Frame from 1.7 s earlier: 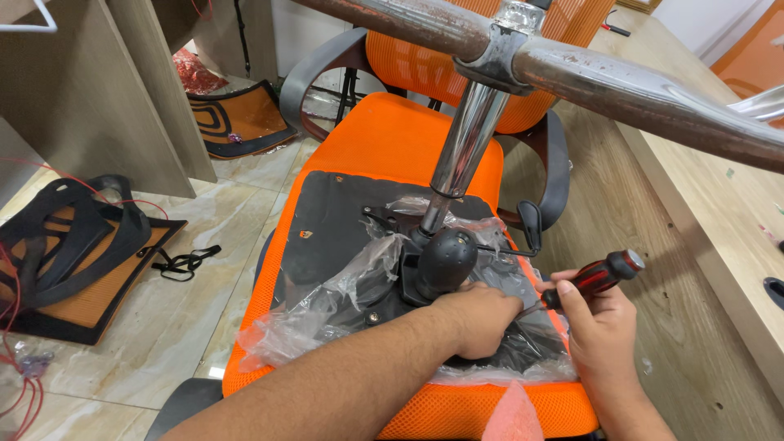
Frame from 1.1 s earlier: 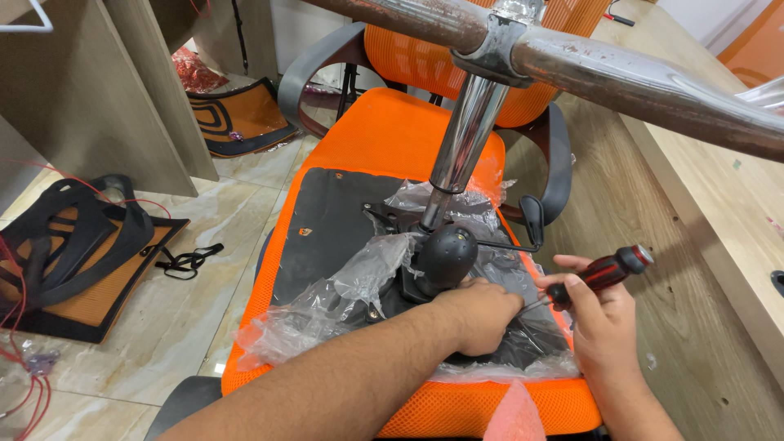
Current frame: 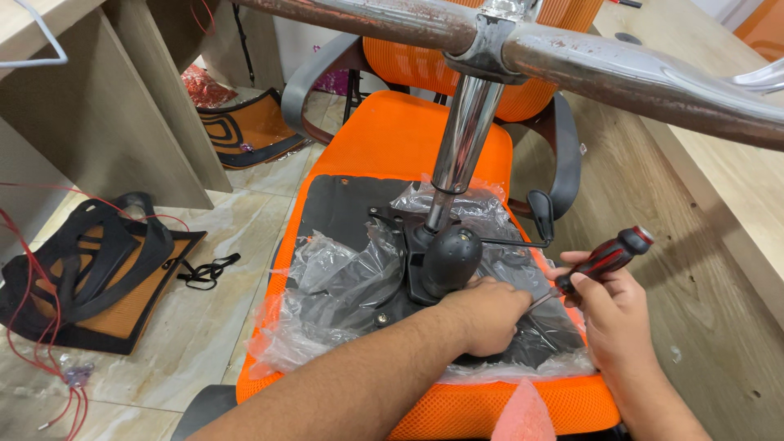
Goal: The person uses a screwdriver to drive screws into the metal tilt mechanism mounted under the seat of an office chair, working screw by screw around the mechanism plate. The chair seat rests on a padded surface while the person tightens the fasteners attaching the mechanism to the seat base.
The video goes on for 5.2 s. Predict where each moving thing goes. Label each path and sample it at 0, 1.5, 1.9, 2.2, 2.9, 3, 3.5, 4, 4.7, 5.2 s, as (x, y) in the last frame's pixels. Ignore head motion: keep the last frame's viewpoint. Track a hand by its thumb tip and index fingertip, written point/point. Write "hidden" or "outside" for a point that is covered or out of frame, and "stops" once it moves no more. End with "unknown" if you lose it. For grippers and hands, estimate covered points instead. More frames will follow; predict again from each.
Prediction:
red and black screwdriver: (595, 265) (606, 281) (590, 265) (594, 269) (637, 276) (628, 272) (605, 259) (577, 242) (580, 247) (573, 241)
left hand: (511, 334)/(519, 311) (514, 336)/(520, 316) (511, 329)/(518, 315) (508, 327)/(517, 315) (492, 333)/(502, 314) (492, 331)/(498, 310) stops
right hand: (579, 275)/(569, 259) (579, 266)/(576, 272) (569, 279)/(570, 263) (580, 274)/(575, 265) (618, 278)/(621, 263) (609, 275)/(612, 260) (583, 266)/(583, 252) (554, 257)/(559, 244) (550, 261)/(553, 245) (544, 250)/(541, 243)

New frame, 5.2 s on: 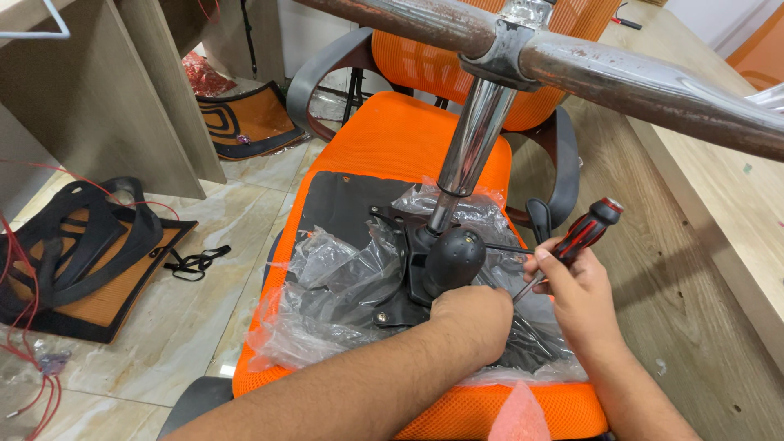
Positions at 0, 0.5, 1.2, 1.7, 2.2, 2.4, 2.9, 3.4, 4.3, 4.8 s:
red and black screwdriver: (571, 246) (580, 253) (569, 245) (584, 259) (576, 252) (574, 250) (583, 260) (561, 257) (578, 255) (574, 267)
right hand: (542, 254)/(540, 248) (546, 252)/(554, 249) (553, 262)/(546, 246) (554, 258)/(550, 255) (542, 255)/(544, 260) (554, 261)/(543, 251) (546, 258)/(546, 264) (527, 280)/(532, 265) (544, 258)/(545, 264) (533, 274)/(537, 269)

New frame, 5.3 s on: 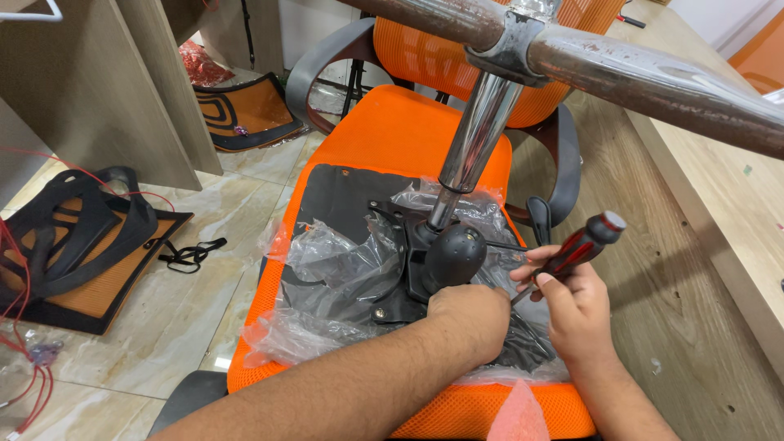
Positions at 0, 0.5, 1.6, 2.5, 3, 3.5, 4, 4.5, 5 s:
red and black screwdriver: (570, 255) (584, 260) (560, 246) (570, 247) (571, 249) (588, 254) (579, 262) (577, 260) (570, 259)
left hand: (484, 337)/(490, 313) (481, 339)/(487, 314) (481, 341)/(490, 312) (479, 344)/(488, 314) (481, 339)/(489, 313) (479, 340)/(487, 313) (481, 339)/(487, 310) (476, 344)/(480, 337) (478, 344)/(480, 337)
right hand: (542, 276)/(536, 257) (553, 260)/(551, 260) (532, 270)/(537, 257) (560, 261)/(552, 245) (558, 268)/(561, 235) (574, 266)/(589, 240) (553, 268)/(571, 252) (554, 266)/(569, 252) (544, 268)/(556, 254)

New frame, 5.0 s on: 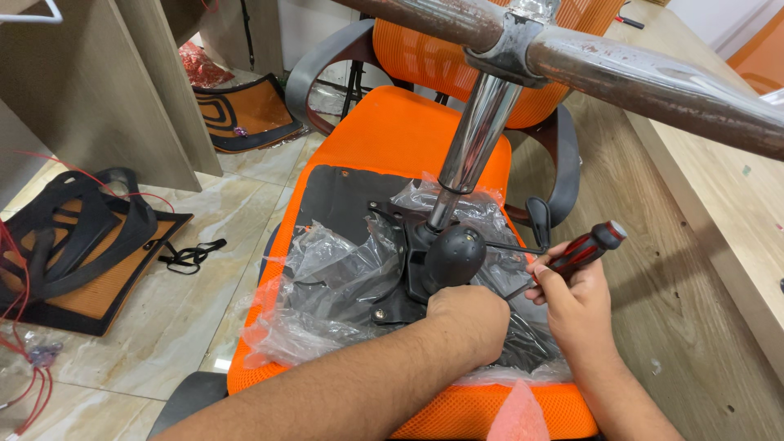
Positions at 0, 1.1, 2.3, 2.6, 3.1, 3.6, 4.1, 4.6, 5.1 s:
red and black screwdriver: (570, 258) (582, 259) (562, 249) (580, 255) (563, 251) (567, 251) (562, 249) (552, 247) (555, 246)
right hand: (543, 268)/(555, 253) (556, 261)/(564, 252) (535, 262)/(534, 254) (552, 260)/(554, 250) (539, 261)/(538, 253) (543, 258)/(545, 253) (535, 263)/(535, 254) stops

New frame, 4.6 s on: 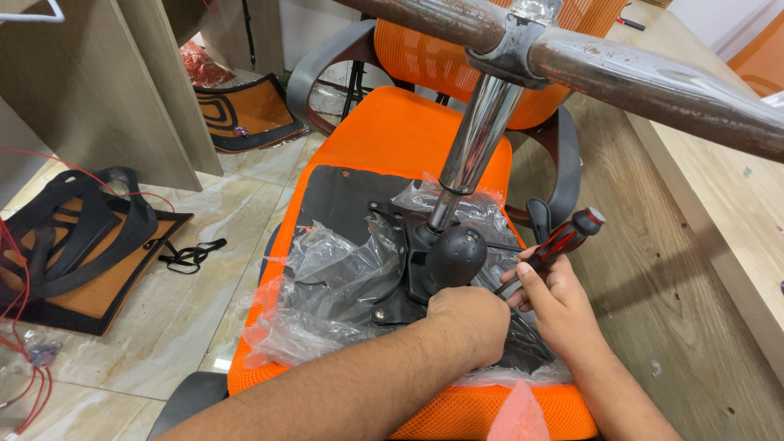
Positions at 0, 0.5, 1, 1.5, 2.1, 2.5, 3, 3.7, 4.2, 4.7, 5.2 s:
red and black screwdriver: (552, 247) (556, 246) (563, 248) (568, 249) (572, 256) (597, 263) (601, 265) (576, 255) (581, 253) (577, 252) (575, 251)
left hand: (477, 350)/(478, 340) (477, 350)/(478, 340) (478, 350)/(480, 340) (477, 351)/(480, 340) (480, 347)/(490, 309) stops
right hand: (524, 267)/(524, 256) (530, 266)/(530, 256) (532, 267)/(532, 255) (539, 264)/(540, 258) (545, 271)/(541, 262) (571, 270)/(566, 259) (572, 270)/(569, 259) (551, 268)/(547, 260) (552, 261)/(550, 257) (549, 260)/(545, 258) (548, 259)/(544, 259)

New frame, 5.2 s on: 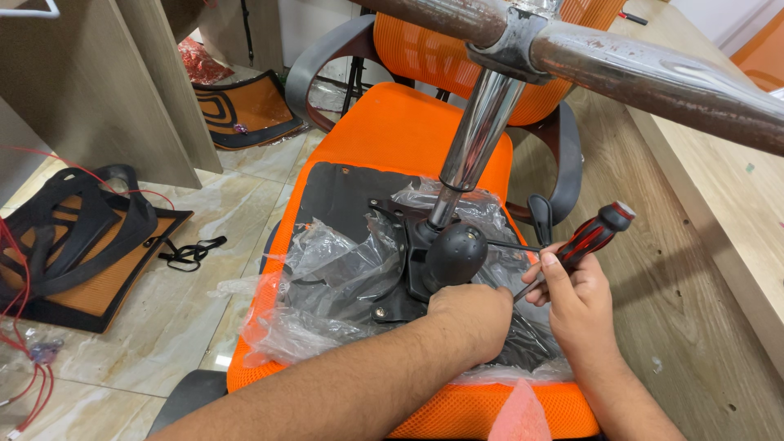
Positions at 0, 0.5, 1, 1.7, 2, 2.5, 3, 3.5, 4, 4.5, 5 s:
red and black screwdriver: (577, 249) (578, 249) (578, 248) (578, 247) (579, 248) (580, 248) (580, 249) (581, 249) (582, 251) (583, 250) (597, 269)
left hand: (482, 342)/(492, 309) (480, 345)/(491, 309) (481, 346)/(492, 310) (482, 345)/(492, 311) (491, 341)/(492, 311) (500, 344)/(492, 310) (503, 347)/(493, 312) stops
right hand: (550, 257)/(545, 256) (551, 256)/(547, 255) (551, 255)/(548, 256) (553, 255)/(549, 255) (553, 255)/(550, 255) (554, 255)/(550, 255) (554, 254)/(550, 254) (555, 254)/(551, 254) (557, 255)/(552, 255) (561, 256)/(553, 255) (553, 260)/(563, 262)

